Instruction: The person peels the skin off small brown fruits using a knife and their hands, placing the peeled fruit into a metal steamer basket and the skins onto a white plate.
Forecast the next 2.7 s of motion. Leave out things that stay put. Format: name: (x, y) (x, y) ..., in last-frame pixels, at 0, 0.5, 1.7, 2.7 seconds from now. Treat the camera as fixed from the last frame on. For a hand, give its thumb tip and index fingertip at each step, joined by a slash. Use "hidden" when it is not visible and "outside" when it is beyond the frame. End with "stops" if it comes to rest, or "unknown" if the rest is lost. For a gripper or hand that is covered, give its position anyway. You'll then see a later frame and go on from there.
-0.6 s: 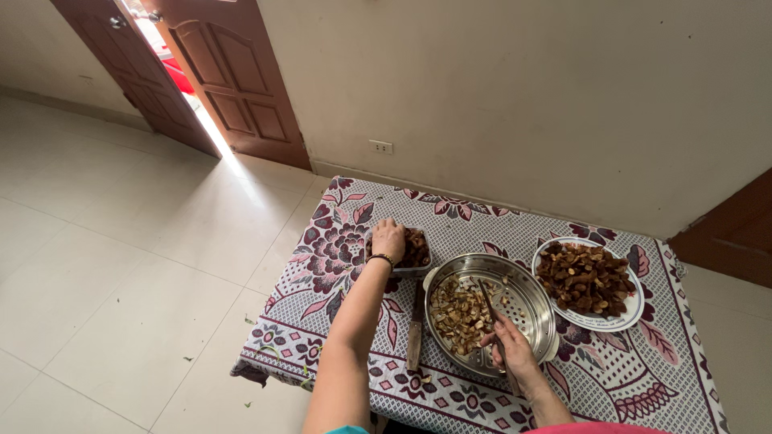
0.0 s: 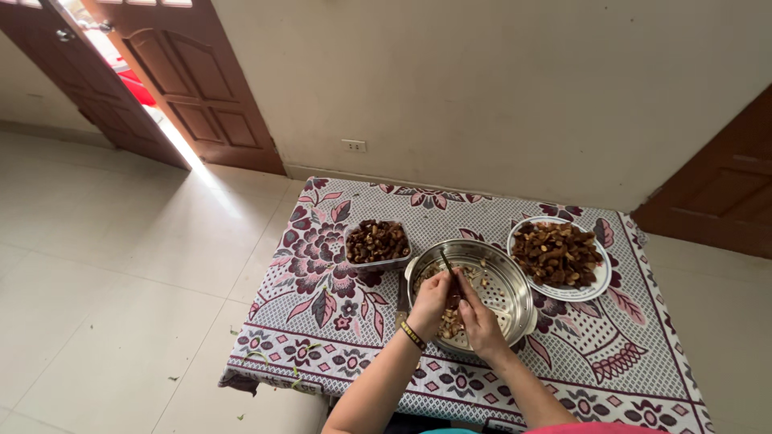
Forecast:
left hand: (446, 274)/(460, 273) (462, 276)/(466, 274) stops
right hand: (462, 303)/(460, 273) (474, 301)/(470, 275) (472, 301)/(471, 275) (476, 293)/(466, 278)

